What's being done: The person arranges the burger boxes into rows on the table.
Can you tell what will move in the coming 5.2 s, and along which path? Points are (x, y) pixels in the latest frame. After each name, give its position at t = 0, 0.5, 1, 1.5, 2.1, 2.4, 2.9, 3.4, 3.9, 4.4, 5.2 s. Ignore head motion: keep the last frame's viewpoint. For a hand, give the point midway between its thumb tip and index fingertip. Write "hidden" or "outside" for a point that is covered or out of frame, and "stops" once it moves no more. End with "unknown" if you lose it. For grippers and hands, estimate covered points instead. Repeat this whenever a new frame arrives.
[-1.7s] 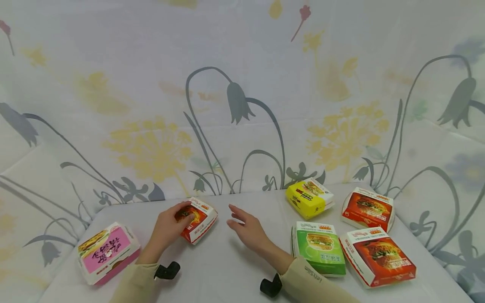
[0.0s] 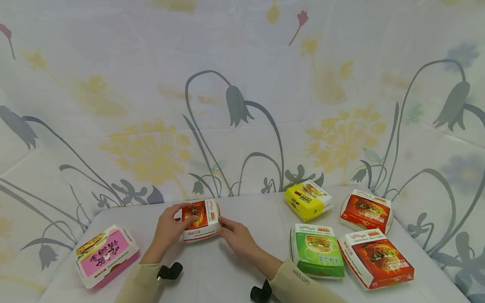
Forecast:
small red burger box: (200, 220) (198, 219) (199, 220) (199, 221) (201, 217) (204, 216) (204, 214) (204, 213) (204, 211) stops
left hand: (197, 210) (201, 216) (200, 216) (200, 217) (192, 213) (192, 213) (198, 213) (200, 214) (201, 211) (201, 207) (172, 205)
right hand: (220, 223) (215, 228) (221, 213) (219, 209) (223, 213) (223, 216) (222, 220) (221, 219) (218, 216) (219, 213) (221, 212)

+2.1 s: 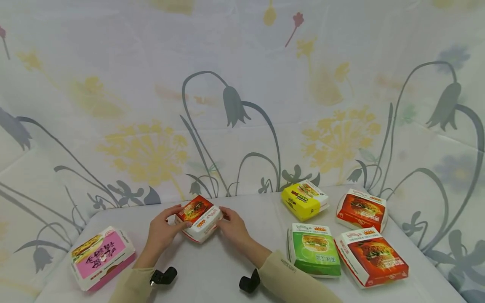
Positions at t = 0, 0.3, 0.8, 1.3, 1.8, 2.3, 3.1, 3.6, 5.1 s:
small red burger box: (199, 218) (201, 217) (201, 214) (201, 214) (201, 211) stops
pink burger box: (102, 257) (102, 257) (102, 257) (102, 257) (102, 257) (102, 257) (102, 257) (102, 257) (171, 262)
left hand: (190, 214) (189, 213) (195, 214) (197, 214) (198, 211) (198, 207) (169, 206) (99, 230) (161, 247)
right hand: (220, 214) (221, 216) (220, 221) (218, 220) (215, 216) (216, 213) (218, 213) (220, 214) (224, 225)

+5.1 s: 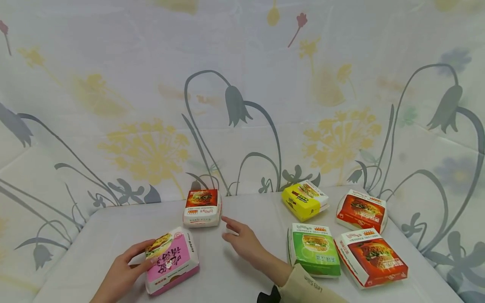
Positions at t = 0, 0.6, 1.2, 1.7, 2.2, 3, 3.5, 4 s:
pink burger box: (171, 260) (196, 260) (203, 260) (203, 259) (200, 259) (199, 258) (203, 262) (204, 262)
left hand: (161, 246) (187, 246) (194, 244) (192, 244) (188, 249) (197, 243) (203, 245) (196, 241)
right hand: (225, 225) (217, 232) (215, 235) (216, 235) (217, 237) (218, 243) (211, 234) (211, 238)

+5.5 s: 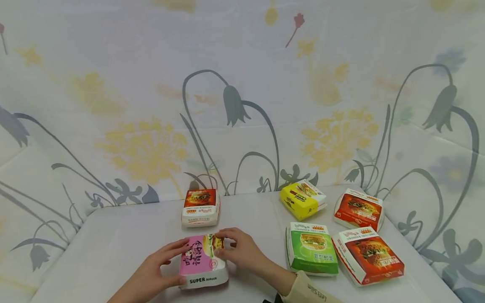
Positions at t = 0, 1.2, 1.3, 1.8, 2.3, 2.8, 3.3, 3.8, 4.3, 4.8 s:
pink burger box: (203, 259) (196, 256) (196, 257) (198, 258) (199, 257) (199, 255) (196, 253) (195, 247) stops
left hand: (195, 258) (187, 250) (188, 250) (193, 251) (193, 251) (189, 247) (187, 244) (193, 241) stops
right hand: (216, 242) (221, 250) (221, 251) (220, 242) (215, 246) (215, 247) (214, 250) (211, 248) (211, 246) (216, 241)

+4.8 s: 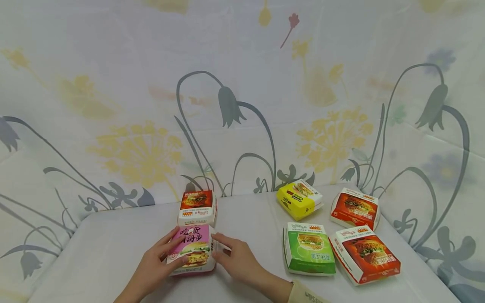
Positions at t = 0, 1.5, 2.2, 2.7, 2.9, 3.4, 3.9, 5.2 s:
yellow burger box: (299, 199) (299, 199) (299, 200) (291, 202) (283, 204) (268, 207) (258, 208) (246, 209)
right hand: (213, 243) (282, 175) (305, 186) (297, 192) (291, 193) (276, 196) (265, 195) (254, 197)

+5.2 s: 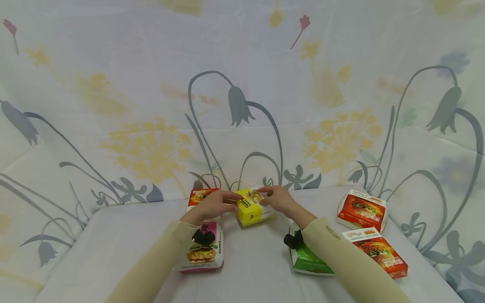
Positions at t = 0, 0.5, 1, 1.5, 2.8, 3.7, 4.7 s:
right hand: (261, 196) (266, 198) (266, 193) (265, 198) (264, 201) (261, 202) (281, 195)

